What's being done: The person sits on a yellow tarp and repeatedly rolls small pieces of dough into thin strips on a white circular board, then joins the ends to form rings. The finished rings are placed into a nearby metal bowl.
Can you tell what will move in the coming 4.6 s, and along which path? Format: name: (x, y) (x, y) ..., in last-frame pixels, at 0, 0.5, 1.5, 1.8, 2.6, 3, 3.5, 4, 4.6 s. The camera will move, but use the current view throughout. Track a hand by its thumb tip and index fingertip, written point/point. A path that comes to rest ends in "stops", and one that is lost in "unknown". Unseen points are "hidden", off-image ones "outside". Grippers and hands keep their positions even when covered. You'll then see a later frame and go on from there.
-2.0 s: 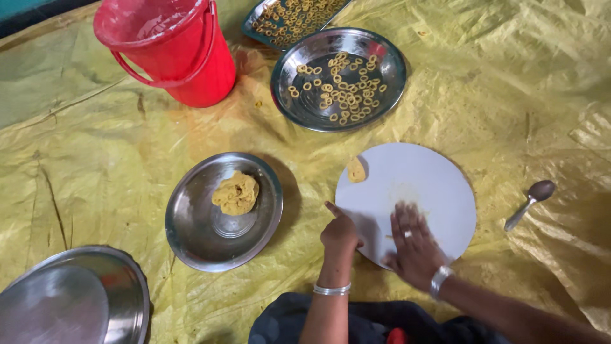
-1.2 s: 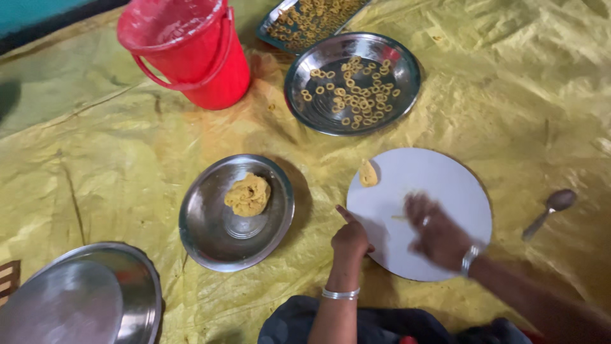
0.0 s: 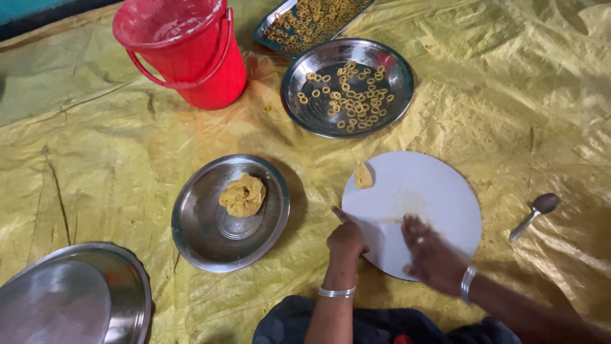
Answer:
thin yellow dough strip: (406, 222) (416, 196) (415, 225) (415, 218) (425, 231) (422, 232) (426, 221) (425, 222) (422, 226)
left hand: (367, 252)/(328, 208) (368, 253)/(330, 210) (370, 251)/(332, 208) (371, 250)/(332, 207) (357, 244)/(332, 210) (356, 237)/(332, 207) (356, 242)/(332, 208) stops
right hand: (402, 269)/(405, 222) (408, 202)/(420, 166) (395, 262)/(408, 219) (407, 239)/(426, 205) (390, 259)/(392, 216) (383, 267)/(387, 223) (383, 237)/(390, 199) (376, 238)/(383, 200) (376, 245)/(379, 209)

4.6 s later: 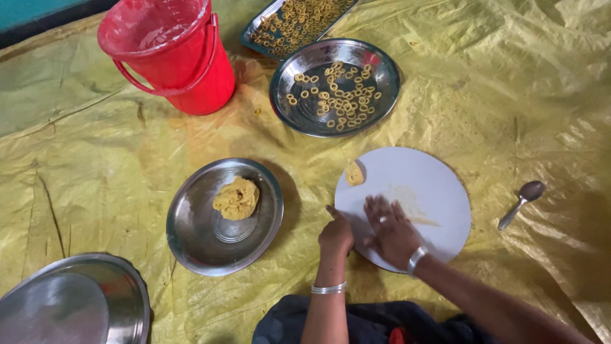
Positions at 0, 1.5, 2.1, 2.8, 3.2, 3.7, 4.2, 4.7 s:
thin yellow dough strip: (409, 219) (401, 213) (392, 212) (391, 211) (392, 212) (393, 217) (408, 209) (402, 222)
left hand: (345, 239)/(322, 206) (393, 218)/(392, 205) (389, 210)/(388, 201) (385, 218)/(387, 204) (387, 224)/(370, 193) (388, 228)/(380, 196) (392, 237)/(393, 216) (349, 107)/(339, 103)
right hand: (365, 239)/(368, 204) (416, 212)/(414, 209) (400, 217)/(401, 211) (394, 219)/(399, 212) (402, 221)/(397, 211) (407, 220)/(404, 214) (413, 211)/(411, 205) (409, 214)/(404, 206)

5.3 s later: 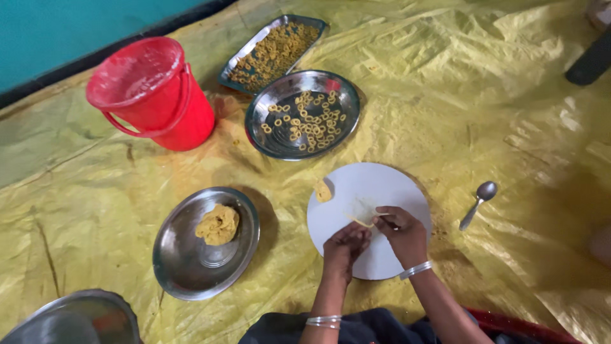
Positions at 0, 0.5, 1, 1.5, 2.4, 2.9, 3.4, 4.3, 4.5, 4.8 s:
thin yellow dough strip: (369, 224) (362, 219) (361, 222) (365, 227) (379, 241) (379, 227) (375, 223) hidden hidden hidden
small yellow dough lump: (323, 191) (323, 191) (323, 191) (323, 191) (323, 191) (323, 191) (323, 191) (324, 201) (331, 202) (338, 207)
small dough ring: hidden hidden hidden (369, 244) (361, 226) hidden hidden hidden hidden hidden
left hand: (362, 234)/(362, 226) (360, 221)/(361, 223) (364, 231)/(356, 212) (366, 239)/(353, 211) (357, 216)/(356, 208) (335, 205)/(333, 202) (339, 223)/(327, 209) (332, 213)/(315, 190) (333, 214)/(326, 197) (342, 213)/(340, 205)
right hand: (376, 220)/(380, 211) (371, 227)/(372, 219) (370, 230)/(369, 224) (376, 233)/(372, 224) (385, 242)/(380, 239) (380, 237)/(377, 229) (379, 225)/(371, 217) (325, 197)/(326, 189) (328, 211)/(328, 194) (342, 202)/(342, 198)

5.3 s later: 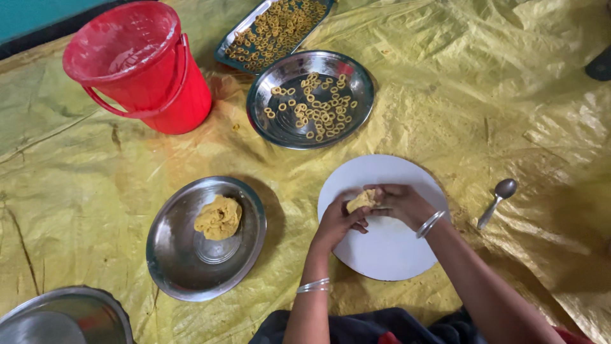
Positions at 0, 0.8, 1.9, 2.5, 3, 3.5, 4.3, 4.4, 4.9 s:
small yellow dough lump: (361, 201) (326, 196) (335, 196) (334, 191) (338, 182) stops
thicker yellow dough strip: hidden (392, 215) hidden (395, 239) (382, 193) (381, 234) (376, 243) (385, 223) (399, 199)
left hand: (366, 210)/(360, 194) (331, 202)/(326, 189) (332, 210)/(323, 189) (329, 200)/(328, 190) (344, 231)/(332, 186) (344, 237)/(312, 198) (341, 239)/(305, 213) stops
right hand: (379, 194)/(372, 191) (391, 217)/(391, 209) (386, 267)/(389, 223) (370, 265)/(380, 222) (372, 168)/(393, 141) (378, 258)/(381, 215) (388, 271)/(377, 227) (391, 233)/(382, 196) (434, 162)/(407, 151)

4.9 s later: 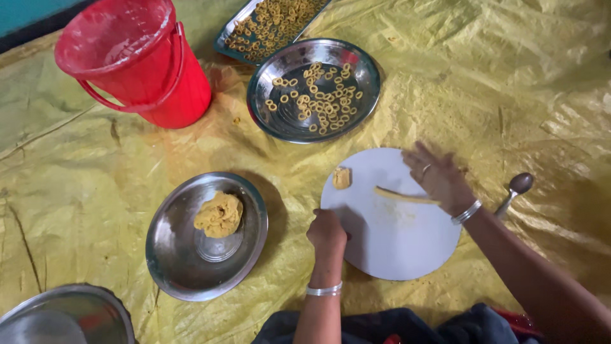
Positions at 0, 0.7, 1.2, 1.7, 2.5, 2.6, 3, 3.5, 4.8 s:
thicker yellow dough strip: (406, 197) (402, 203) (418, 225) stops
left hand: (349, 237)/(311, 211) (347, 237)/(311, 212) (358, 269)/(354, 268) (400, 343)/(388, 333) outside outside outside outside (469, 317)/(452, 298)
right hand: (444, 158)/(414, 146) (446, 167)/(418, 160) (434, 189)/(419, 179) (437, 198)/(433, 185) (458, 238)/(468, 191) (457, 236)/(469, 189) (474, 222)/(475, 189) (468, 241)/(468, 204) (518, 248)/(496, 232)

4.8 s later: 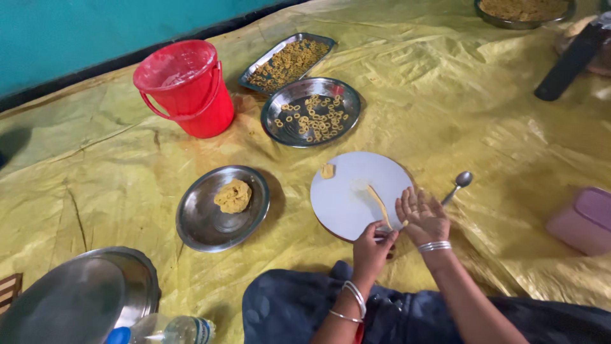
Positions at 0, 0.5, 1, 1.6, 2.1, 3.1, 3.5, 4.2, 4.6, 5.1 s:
thicker yellow dough strip: (381, 204) (379, 205) (378, 206) (365, 178) hidden hidden (378, 219) (381, 212) (382, 186) (388, 221)
left hand: (395, 235)/(388, 229) (363, 212)/(365, 213) (355, 207)/(348, 192) (326, 222)/(320, 205) (328, 221)/(321, 205) (327, 221)/(323, 207) (336, 216)/(337, 204) (339, 225)/(338, 200) stops
right hand: (434, 199)/(422, 191) (390, 183)/(371, 176) (373, 204)/(371, 198) (350, 185)/(356, 165) (363, 196)/(364, 177) (355, 159)/(371, 140) (357, 240)/(355, 206) (354, 235)/(353, 200) (344, 173)/(354, 152) (354, 236)/(355, 209)

